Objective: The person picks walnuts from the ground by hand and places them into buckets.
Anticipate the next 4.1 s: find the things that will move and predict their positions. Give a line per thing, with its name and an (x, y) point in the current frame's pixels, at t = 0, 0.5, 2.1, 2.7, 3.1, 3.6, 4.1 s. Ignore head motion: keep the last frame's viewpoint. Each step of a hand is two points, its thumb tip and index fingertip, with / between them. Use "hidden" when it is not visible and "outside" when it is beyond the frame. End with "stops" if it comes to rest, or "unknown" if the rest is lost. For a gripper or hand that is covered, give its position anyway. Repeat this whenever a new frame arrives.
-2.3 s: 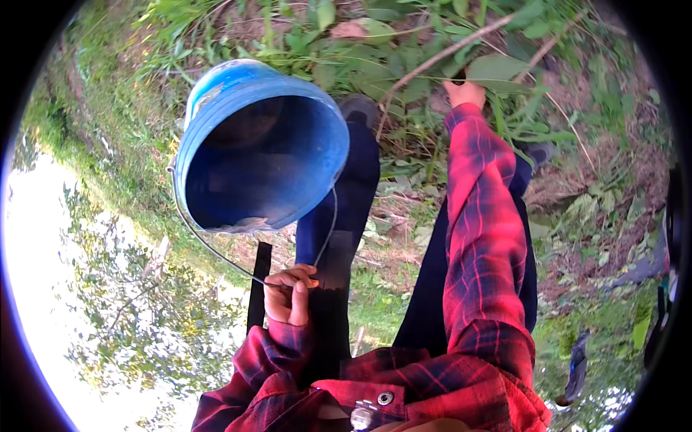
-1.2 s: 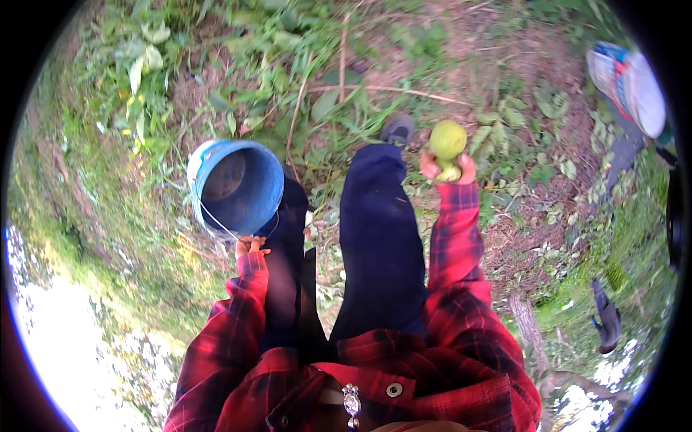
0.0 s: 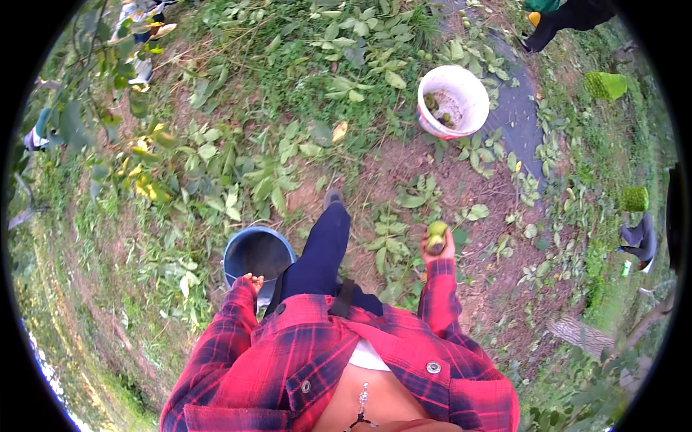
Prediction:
blue bucket: (259, 259) (264, 209) (275, 120) (260, 80) (273, 54) (272, 37) (251, 34)
white bucket with red handle: (452, 103) (452, 103) (416, 78) outside (291, 2) (291, 2) (268, 0)
left hand: (247, 271)/(250, 274) (248, 224)/(250, 225) (254, 129)/(259, 128) (246, 98)/(248, 98) (264, 57)/(267, 60) (243, 47)/(245, 49) (273, 26)/(274, 26)
right hand: (450, 228)/(436, 224) (445, 184)/(440, 189) (444, 100)/(448, 104) outside (376, 14)/(379, 18) (371, 18)/(371, 20) outside

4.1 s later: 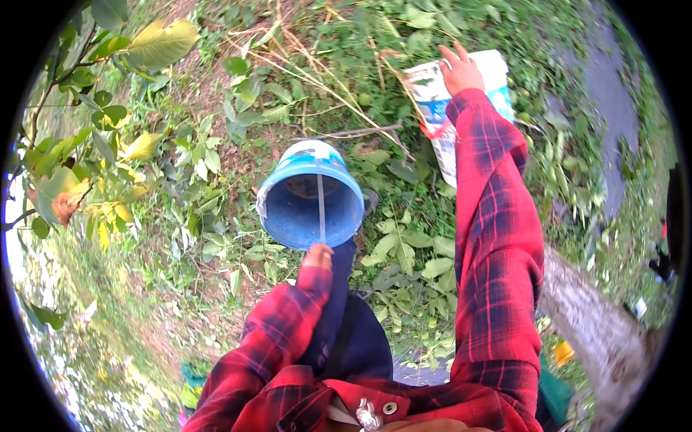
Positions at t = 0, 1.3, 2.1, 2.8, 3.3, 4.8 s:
blue bucket: (310, 197) (345, 178) (337, 179) (404, 233) (414, 235) (474, 258)
white bucket with red handle: (454, 108) (515, 125) (432, 41) (456, 241) stops
left hand: (326, 254)/(329, 254) (345, 259)/(344, 255) (348, 257)/(347, 252) (368, 274)/(370, 258) (389, 226)/(395, 215) (442, 251)/(451, 254)
right hand: (446, 67)/(447, 52) (551, 179)/(547, 180) (466, 51)/(483, 64) (452, 208)/(461, 200) (454, 211)/(459, 208) (444, 313)/(447, 314)

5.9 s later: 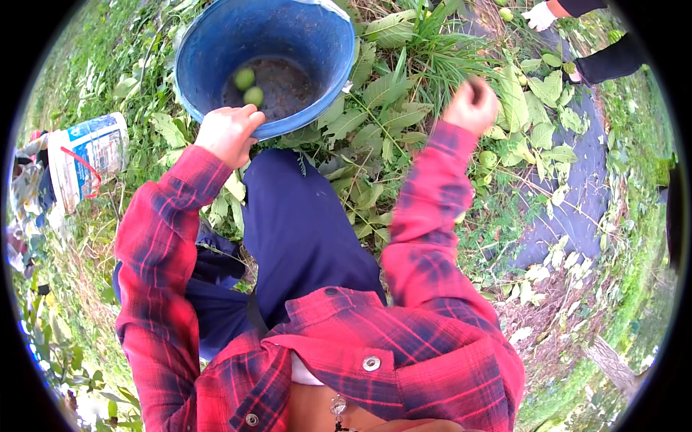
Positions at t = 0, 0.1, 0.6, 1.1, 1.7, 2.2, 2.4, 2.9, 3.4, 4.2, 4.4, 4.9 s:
blue bucket: (265, 65) (242, 73) (270, 64) (267, 64) (275, 58) (263, 65) (274, 62) (261, 70) stops
green walnut: hidden (436, 138) (399, 81) hidden hidden hidden hidden hidden hidden hidden hidden hidden
green walnut: hidden hidden (454, 209) (454, 209) (451, 210) (448, 207) (450, 212) (457, 231) (265, 211) (162, 238) (162, 252) (142, 209)
green walnut: hidden hidden hidden hidden (449, 193) (449, 193) (431, 185) (494, 225) hidden hidden hidden (474, 152)
green walnut: hidden hidden (474, 173) (474, 173) (474, 173) (474, 173) (474, 173) (474, 173) (470, 173) (467, 142) (465, 130) (457, 87)
green walnut: hidden hidden (479, 156) (479, 156) (479, 156) (479, 156) (479, 156) (479, 156) (479, 156) (484, 126) (489, 130) (495, 91)
left hand: (242, 142)/(246, 128) (244, 139)/(244, 125) (268, 134)/(274, 124) (273, 129)/(272, 117) (277, 121)/(281, 109) (276, 127)/(272, 115) (297, 121)/(284, 111) (354, 191)/(360, 154) (272, 190)/(276, 200) (158, 211)/(170, 220) (156, 225)/(169, 234) (132, 180)/(150, 185)
right hand: (450, 84)/(461, 78) (437, 132)/(452, 121) (373, 95)/(406, 65) (400, 165)/(414, 148) (455, 199)/(464, 201) (448, 191)/(452, 188) (417, 183)/(428, 175) (475, 220)/(473, 199) (467, 177)/(478, 175) (468, 136)/(479, 129) (473, 136)/(489, 134) (517, 99)/(468, 71)

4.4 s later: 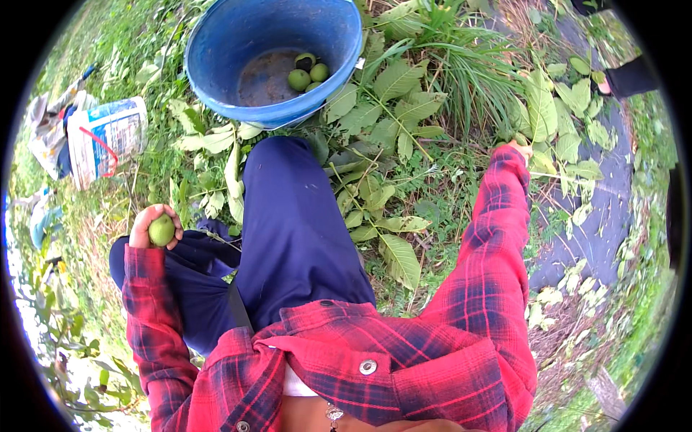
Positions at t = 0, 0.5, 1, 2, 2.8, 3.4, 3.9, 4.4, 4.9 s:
blue bucket: (274, 62) (274, 62) (274, 62) (235, 46) (240, 61) (236, 54) (231, 62) (237, 55) (237, 55)
green walnut: (161, 230) (142, 187) (170, 150) (232, 118) hidden hidden hidden hidden hidden
green walnut: (491, 136) (481, 83) hidden hidden hidden hidden hidden hidden hidden
green walnut: (519, 140) (523, 90) hidden hidden hidden hidden hidden hidden hidden
green walnut: hidden hidden hidden (451, 18) (449, 7) (420, 11) (235, 34) (180, 96) (226, 92)
left hand: (157, 204)/(169, 213) (135, 158)/(151, 164) (188, 151)/(192, 110) (240, 117)/(231, 94) (231, 131)/(226, 108) (240, 110)/(232, 87) (240, 111)/(227, 83) (187, 78)/(189, 80) (235, 85)/(233, 76)
right hand: (502, 145)/(519, 146) (548, 102)/(495, 67) (422, 35)/(421, 6) (445, 20)/(451, 9) (446, 4)/outside outside (246, 1)/outside (479, 68)/(485, 57) outside

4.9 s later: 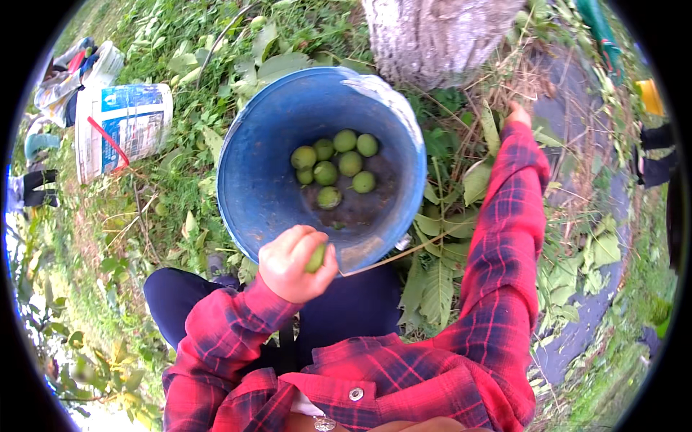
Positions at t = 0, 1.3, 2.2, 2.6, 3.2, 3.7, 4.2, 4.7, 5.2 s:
blue bucket: (321, 171) (309, 175) (308, 189) (310, 189) (307, 182) (307, 172) (307, 188) (309, 168) (309, 168)
green walnut: (314, 257) (312, 228) (307, 227) (309, 229) (311, 233) (309, 227) (304, 231) (337, 337) (226, 344)
pair of green walnuts: hidden hidden (409, 221) (445, 249) (423, 193) (383, 163) hidden hidden hidden
walnut with blackened husk: hidden hidden hidden hidden hidden hidden (450, 206) (412, 305) (230, 316)
leafy walnut twig: (441, 243) (441, 243) (441, 243) (441, 243) (441, 243) (441, 243) (441, 243) (441, 243) (353, 233)
left hand: (323, 248)/(323, 238) (326, 217)/(318, 218) (316, 217)/(310, 215) (317, 217)/(310, 216) (317, 221)/(308, 227) (316, 216)/(307, 219) (317, 220)/(308, 223) (360, 335)/(351, 275) (203, 328)/(232, 288)
right hand: (509, 112)/(505, 99) (489, 359)/(493, 356) (412, 232)/(415, 223) (449, 248)/(454, 230) (418, 205)/(433, 190) (438, 159)/(432, 107) (436, 213)/(454, 195) (400, 316)/(425, 285) (370, 285)/(369, 256)

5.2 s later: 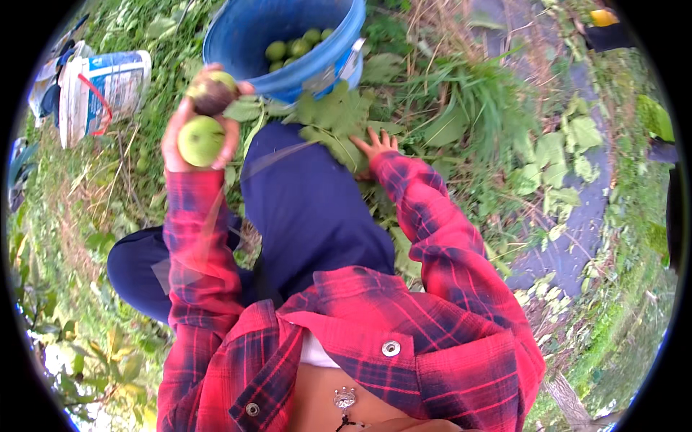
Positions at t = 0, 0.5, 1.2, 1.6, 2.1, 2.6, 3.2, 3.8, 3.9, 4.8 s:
green walnut: (201, 141) (113, 205) (208, 205) (219, 207) (119, 175) hidden hidden hidden hidden hidden
walnut with blackened husk: (213, 93) (115, 169) (220, 163) (220, 173) (111, 141) hidden hidden hidden hidden hidden
leafy walnut twig: (337, 124) (528, 234) hidden hidden hidden hidden hidden hidden hidden hidden
dry pale stalk: hidden hidden hidden (111, 179) (111, 179) (111, 179) (128, 159) (136, 259) (128, 275) (137, 257)
green walnut: hidden hidden hidden hidden hidden hidden (127, 167) (127, 167) (136, 168) (139, 158)
left hand: (183, 97)/(221, 66) (100, 176)/(114, 149) (188, 152)/(230, 143) (180, 154)/(247, 144) (93, 148)/(124, 125) (41, 128)/(42, 129) (117, 145)/(108, 147) (130, 179)/(133, 179) (143, 168)/(141, 173) (153, 148)/(147, 152)
right hand: (362, 167)/(356, 135) (548, 245)/(557, 251) (396, 141)/(411, 127) (224, 199)/(195, 154) (101, 162)/(122, 67) (428, 11)/(473, 4) (181, 89)/(178, 85) (171, 68)/(169, 73) (157, 71)/(158, 77) (167, 53)/(159, 68)

